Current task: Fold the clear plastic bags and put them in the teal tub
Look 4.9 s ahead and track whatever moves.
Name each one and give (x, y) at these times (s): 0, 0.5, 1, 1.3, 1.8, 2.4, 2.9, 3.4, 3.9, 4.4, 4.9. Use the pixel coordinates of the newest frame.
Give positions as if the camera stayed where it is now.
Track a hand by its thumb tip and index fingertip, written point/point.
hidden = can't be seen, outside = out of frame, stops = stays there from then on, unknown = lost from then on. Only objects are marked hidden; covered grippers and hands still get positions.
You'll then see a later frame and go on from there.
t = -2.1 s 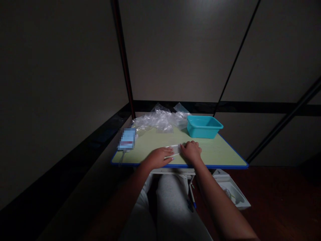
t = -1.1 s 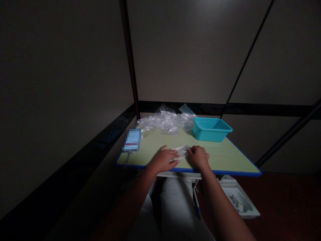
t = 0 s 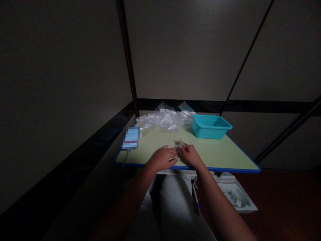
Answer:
clear plastic bag: (178, 147) (174, 148) (172, 146) (172, 150) (169, 154) (167, 156) (167, 157) (168, 154) (170, 153) stops
left hand: (177, 160)/(180, 156) (177, 160)/(179, 158) (176, 159)/(178, 158) (173, 161)/(176, 158) (169, 160)/(170, 156) (166, 160)/(168, 158) (167, 160)/(168, 154) (167, 162)/(170, 156) (169, 165)/(173, 158) stops

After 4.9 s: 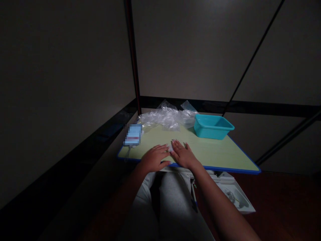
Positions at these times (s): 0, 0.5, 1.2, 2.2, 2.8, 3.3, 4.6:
right hand: (171, 151)/(172, 143) (171, 155)/(170, 144) (171, 155)/(169, 146) (174, 155)/(172, 145) (187, 142)/(186, 146) (177, 145)/(182, 148) (175, 143)/(178, 149)

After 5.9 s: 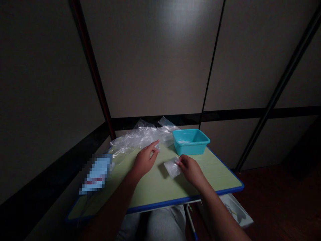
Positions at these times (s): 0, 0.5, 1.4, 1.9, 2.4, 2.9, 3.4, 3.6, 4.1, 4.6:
clear plastic bag: (173, 167) (201, 138) (188, 153) (187, 153) (186, 153) (187, 153) (187, 154) (187, 154) (186, 154) (184, 153)
teal plastic tub: (191, 142) (188, 144) (186, 154) (185, 153) stops
left hand: (157, 151)/(158, 141) (181, 151)/(180, 149) (185, 171)/(184, 164) (185, 172)/(185, 164) (185, 173)/(185, 165) (186, 173)/(185, 164) (186, 174)/(185, 165) (185, 174)/(185, 164) (186, 174)/(185, 164) (184, 172)/(183, 161)
right hand: (178, 161)/(179, 165) (204, 134)/(208, 137) (188, 148)/(190, 148) unknown

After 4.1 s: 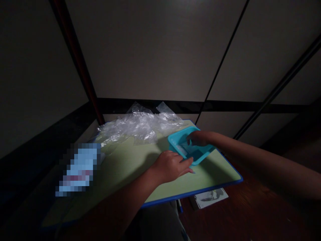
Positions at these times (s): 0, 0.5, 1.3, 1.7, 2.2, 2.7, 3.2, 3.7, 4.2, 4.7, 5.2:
teal plastic tub: (191, 147) (189, 145) (203, 137) stops
clear plastic bag: (145, 136) (145, 136) (145, 136) (145, 135) (147, 147) (150, 151) (151, 154) (156, 154) (154, 156) (159, 160) (160, 162)
left hand: (193, 171)/(191, 159) (190, 168)/(188, 156) (150, 154)/(150, 147) (144, 144)/(144, 145) (146, 142)/(142, 141) (146, 145)/(143, 145) (141, 146)/(142, 146) (158, 160)/(157, 146) (154, 161)/(151, 149) (154, 182)/(159, 171) (155, 181)/(158, 173)

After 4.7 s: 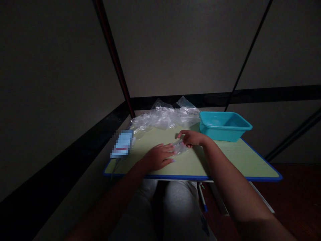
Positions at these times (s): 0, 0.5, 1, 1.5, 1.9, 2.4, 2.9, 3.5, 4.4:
clear plastic bag: (178, 147) (179, 149) (177, 149) (173, 150) (170, 152) (169, 155) stops
left hand: (173, 161)/(177, 154) (174, 161)/(177, 156) (173, 160)/(177, 157) (174, 161)/(177, 158) (166, 159)/(168, 157) (163, 163)/(167, 160) (162, 163)/(166, 160) (161, 161)/(166, 157) (161, 160)/(164, 160)
right hand: (184, 145)/(178, 139) (181, 143)/(178, 138) (176, 141)/(174, 135) (167, 145)/(168, 140) (167, 146)/(168, 140) (164, 152)/(164, 147) (164, 153)/(159, 144) (166, 151)/(157, 143) (169, 151)/(166, 149)

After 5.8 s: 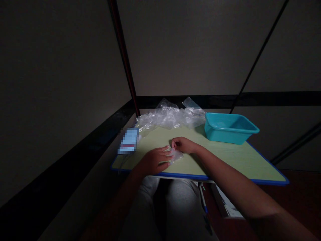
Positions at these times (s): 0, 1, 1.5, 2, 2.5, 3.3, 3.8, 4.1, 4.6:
clear plastic bag: (175, 155) (174, 153) (170, 154) (169, 153) (167, 156) (169, 159) (171, 155) (175, 152) (175, 152)
left hand: (169, 165)/(175, 158) (170, 165)/(175, 159) (169, 165)/(171, 164) (169, 166)/(172, 163) (170, 166)/(173, 162) stops
right hand: (175, 149)/(173, 150) (181, 165)/(178, 150) (171, 159)/(169, 147) (170, 154)/(171, 145) (164, 148)/(161, 139) unknown

